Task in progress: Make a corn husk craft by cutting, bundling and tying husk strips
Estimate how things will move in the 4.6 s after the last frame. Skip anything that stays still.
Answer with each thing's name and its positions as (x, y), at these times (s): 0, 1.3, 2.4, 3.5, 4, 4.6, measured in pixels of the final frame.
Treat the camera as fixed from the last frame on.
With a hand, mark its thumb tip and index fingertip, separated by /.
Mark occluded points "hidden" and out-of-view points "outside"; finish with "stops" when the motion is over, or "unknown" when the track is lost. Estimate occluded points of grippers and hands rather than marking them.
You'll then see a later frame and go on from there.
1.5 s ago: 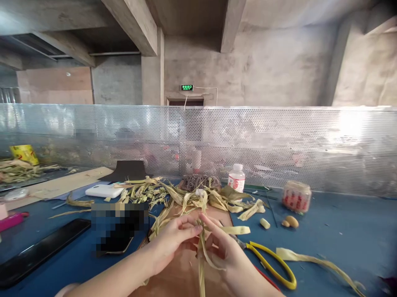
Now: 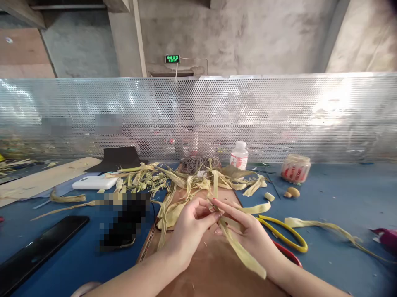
knotted corn husk strip bundle: (217, 214) (225, 207) (227, 213) (226, 210) (226, 219) (223, 218)
left hand: (222, 211)/(216, 212) (227, 218)/(220, 216) (224, 218)/(215, 220) (222, 215)/(214, 214) (227, 232)/(221, 232) (227, 230)/(223, 229)
right hand: (217, 228)/(211, 201) (232, 204)/(227, 194) (236, 203)/(232, 195) (243, 202)/(248, 175) (232, 207)/(226, 192) (226, 209)/(224, 209)

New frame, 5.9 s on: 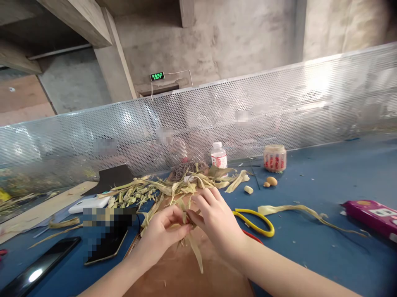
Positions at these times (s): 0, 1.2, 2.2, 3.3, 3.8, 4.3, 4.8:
knotted corn husk strip bundle: (185, 218) (183, 215) (185, 216) (185, 218) (184, 216) (180, 215) (184, 198)
right hand: (193, 208)/(192, 210) (194, 215)/(179, 188) (190, 209)/(194, 220) (185, 211)/(193, 220) (204, 188)/(197, 194) (190, 216)/(185, 192) (199, 207)/(197, 175)

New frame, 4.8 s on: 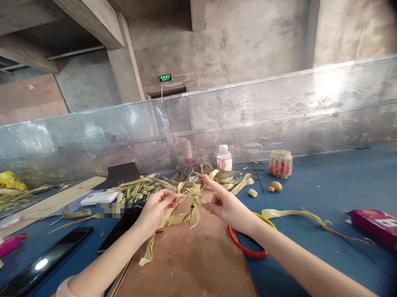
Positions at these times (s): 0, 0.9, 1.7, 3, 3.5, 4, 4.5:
knotted corn husk strip bundle: (191, 196) (189, 195) (192, 203) (195, 214) stops
left hand: (176, 194)/(174, 198) (171, 190)/(169, 193) (187, 206)/(188, 191) (192, 223)/(195, 193) (192, 222)/(193, 189) (192, 223)/(194, 190) (188, 206)/(191, 189)
right hand: (206, 205)/(204, 175) (212, 207)/(204, 173) (199, 214)/(198, 180) (202, 220)/(198, 184) (198, 217)/(192, 187) unknown

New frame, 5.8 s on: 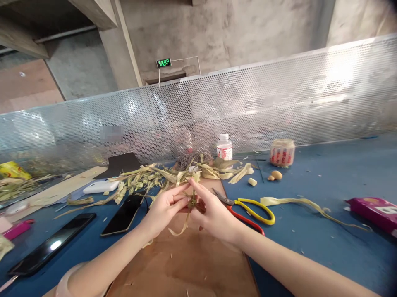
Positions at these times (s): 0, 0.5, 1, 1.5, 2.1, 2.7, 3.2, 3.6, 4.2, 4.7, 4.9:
knotted corn husk strip bundle: (193, 201) (192, 201) (192, 202) (193, 201) (189, 195) (186, 196) (187, 196) (192, 204) (196, 203) (195, 205) (192, 205)
left hand: (191, 197)/(191, 180) (194, 210)/(194, 184) (192, 217)/(195, 184) (191, 220)/(194, 184) (191, 202)/(193, 199) (189, 204)/(189, 200) (189, 203)/(190, 200) (195, 211)/(194, 209) (190, 206)/(195, 202) (191, 211)/(195, 205) (190, 207)/(196, 207)
right hand: (194, 211)/(189, 178) (196, 214)/(190, 177) (197, 208)/(195, 176) (199, 205)/(197, 172) (197, 202)/(193, 199) (199, 209)/(187, 202) (192, 196)/(191, 192) (193, 195)/(199, 201) (198, 191)/(203, 199) (195, 193)/(199, 198) (193, 197)/(200, 203)

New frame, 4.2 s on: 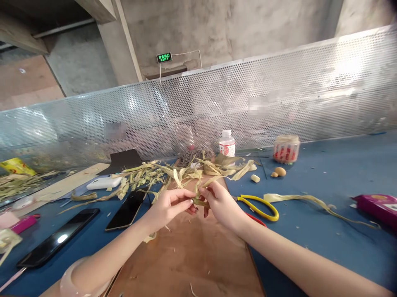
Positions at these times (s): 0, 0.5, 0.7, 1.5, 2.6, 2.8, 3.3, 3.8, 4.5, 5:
left hand: (192, 202)/(197, 198) (193, 206)/(197, 201) (192, 203)/(199, 203) (193, 194)/(199, 197) (193, 200)/(193, 188) (192, 197)/(193, 189) (190, 194)/(194, 192) (190, 192)/(195, 191) (195, 199)/(195, 202) (196, 201)/(197, 201)
right hand: (200, 187)/(205, 195) (198, 189)/(202, 194) (196, 193)/(202, 199) (199, 188)/(204, 196) (200, 196)/(197, 196) (198, 196)/(197, 199) (199, 197)/(195, 200) (199, 188)/(197, 193) (195, 192)/(200, 198) (197, 190)/(203, 197)

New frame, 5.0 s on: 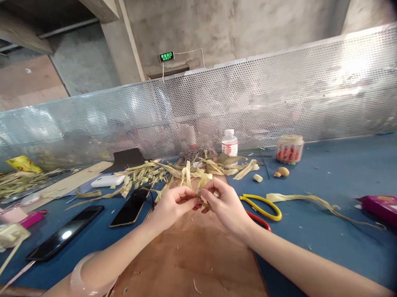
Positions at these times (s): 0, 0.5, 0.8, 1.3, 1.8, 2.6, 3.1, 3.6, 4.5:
knotted corn husk strip bundle: (200, 194) (196, 189) (194, 191) (192, 191) (193, 190) (188, 188) (194, 189) (189, 195) (192, 195)
left hand: (199, 200)/(200, 200) (195, 192)/(196, 195) (196, 192)/(197, 195) (194, 189)/(196, 193) (194, 192)/(195, 185) (185, 184)/(186, 183) (189, 187)/(194, 186) (189, 187)/(192, 188) (196, 195)/(197, 191)
right hand: (200, 189)/(206, 195) (201, 198)/(198, 200) (204, 202)/(199, 202) (207, 202)/(195, 192) (198, 200)/(188, 195) (189, 202)/(196, 211) (189, 198)/(197, 210) (188, 206)/(192, 218) (188, 204)/(202, 217)

